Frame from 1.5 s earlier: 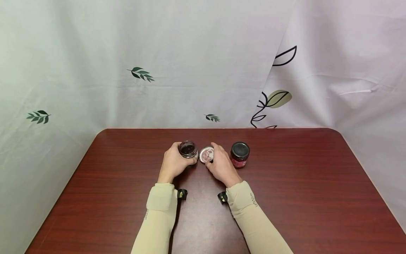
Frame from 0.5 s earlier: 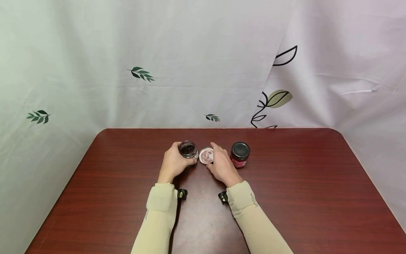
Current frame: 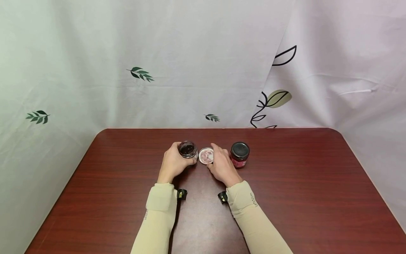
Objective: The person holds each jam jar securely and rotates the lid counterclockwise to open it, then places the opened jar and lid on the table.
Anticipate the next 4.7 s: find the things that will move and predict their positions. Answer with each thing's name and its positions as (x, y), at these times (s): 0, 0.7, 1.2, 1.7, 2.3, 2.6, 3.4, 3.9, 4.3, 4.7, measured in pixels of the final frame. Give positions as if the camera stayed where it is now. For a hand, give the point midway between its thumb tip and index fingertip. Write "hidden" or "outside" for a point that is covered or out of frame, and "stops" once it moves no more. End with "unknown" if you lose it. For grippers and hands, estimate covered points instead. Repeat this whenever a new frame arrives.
left hand: (185, 153) (185, 153) (185, 153) (184, 151) (182, 146) (179, 142) (180, 135) (184, 134) (188, 134) (196, 137)
right hand: (207, 154) (207, 156) (207, 156) (205, 155) (206, 152) (206, 150) (215, 143) (237, 138) (249, 137) (254, 137)

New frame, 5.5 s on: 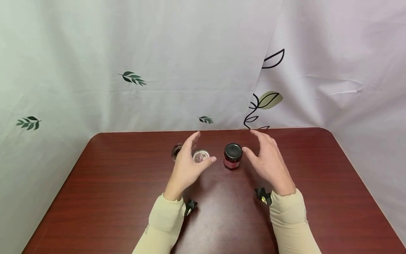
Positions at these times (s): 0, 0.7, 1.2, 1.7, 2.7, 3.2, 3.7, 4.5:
left hand: (204, 145) (215, 149) (218, 150) (222, 152) (225, 155) (224, 156) (227, 158) (228, 158)
right hand: (247, 140) (243, 141) (240, 142) (237, 144) (231, 147) (229, 150) stops

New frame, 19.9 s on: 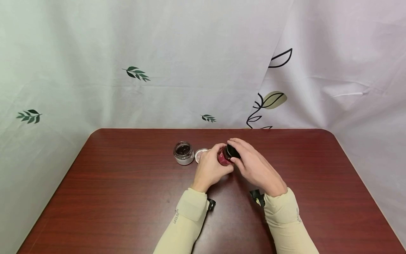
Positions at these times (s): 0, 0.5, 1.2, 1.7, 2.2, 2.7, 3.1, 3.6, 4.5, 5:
black jar lid: (232, 152) (231, 153) (231, 153) (231, 153) (232, 152) (232, 151) (233, 150) (235, 149) (239, 149) (241, 148)

